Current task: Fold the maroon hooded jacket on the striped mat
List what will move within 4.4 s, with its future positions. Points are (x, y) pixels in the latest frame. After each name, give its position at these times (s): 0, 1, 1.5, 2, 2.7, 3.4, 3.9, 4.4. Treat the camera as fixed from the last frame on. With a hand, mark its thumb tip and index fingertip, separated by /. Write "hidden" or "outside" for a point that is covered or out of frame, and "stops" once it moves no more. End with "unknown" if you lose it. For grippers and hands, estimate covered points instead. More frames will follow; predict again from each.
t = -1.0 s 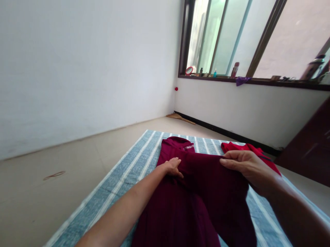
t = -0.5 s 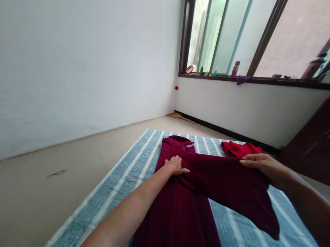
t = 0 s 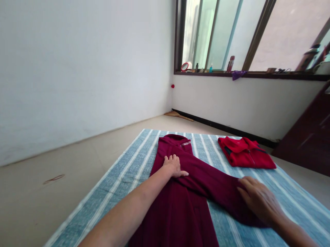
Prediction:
maroon hooded jacket: (178, 192) (177, 186) (177, 186) (177, 186) (176, 220) (179, 231) (181, 240) outside
left hand: (190, 174)/(179, 158) (183, 170)/(177, 150) unknown
right hand: (238, 188)/(235, 187) (259, 190)/(260, 197) unknown

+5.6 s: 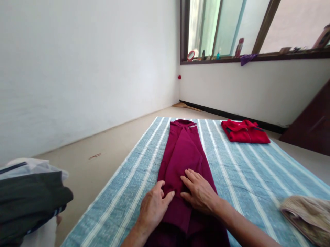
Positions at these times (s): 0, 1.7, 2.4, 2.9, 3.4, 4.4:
maroon hooded jacket: (184, 168) (180, 159) (178, 160) (179, 160) (183, 158) (185, 166)
left hand: (170, 190)/(165, 184) (184, 198)/(182, 179) unknown
right hand: (184, 192)/(181, 179) (172, 156)/(175, 146) (174, 147)/(178, 140) (174, 147)/(180, 140) (174, 178)/(172, 173) (206, 166)/(204, 167)

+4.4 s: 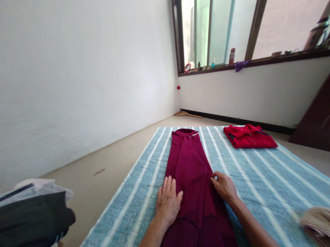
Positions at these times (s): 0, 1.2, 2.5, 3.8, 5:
maroon hooded jacket: (191, 178) (190, 180) (194, 189) (189, 156) (192, 164)
left hand: (179, 193)/(174, 180) (178, 192)/(174, 180) outside/(185, 245) (168, 145)/(176, 143) (169, 184)/(177, 186)
right hand: (213, 178)/(211, 178) (213, 178)/(211, 178) outside (202, 136)/(183, 134) (215, 191)/(191, 186)

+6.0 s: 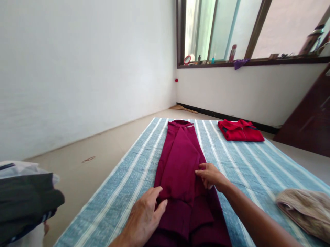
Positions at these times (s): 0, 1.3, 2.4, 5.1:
maroon hooded jacket: (185, 168) (184, 163) (184, 158) (194, 159)
left hand: (163, 200)/(165, 190) (190, 160)/(190, 164) (171, 163)/(178, 155) (196, 148)/(197, 148)
right hand: (196, 171)/(195, 168) (172, 175)/(169, 175) (182, 168)/(180, 166) unknown

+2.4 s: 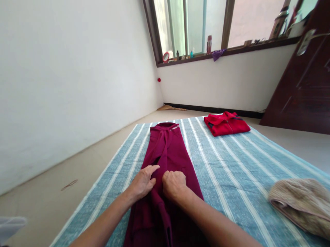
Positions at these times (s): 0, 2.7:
maroon hooded jacket: (168, 170) (176, 173)
left hand: (153, 181)/(161, 168) (178, 158)/(178, 158)

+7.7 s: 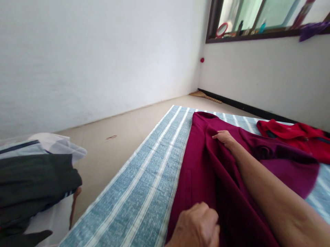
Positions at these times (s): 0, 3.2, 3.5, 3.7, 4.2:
maroon hooded jacket: (224, 175) (217, 153) (223, 158) (228, 161) (240, 175)
left hand: (205, 208)/(209, 210) (200, 180)/(198, 162) (203, 177)/(199, 161) (204, 178)/(202, 163) (210, 167)/(210, 160)
right hand: (211, 132)/(211, 135) (192, 117)/(193, 116) (212, 139)/(213, 138) (237, 189)/(235, 174) (288, 179)/(274, 166)

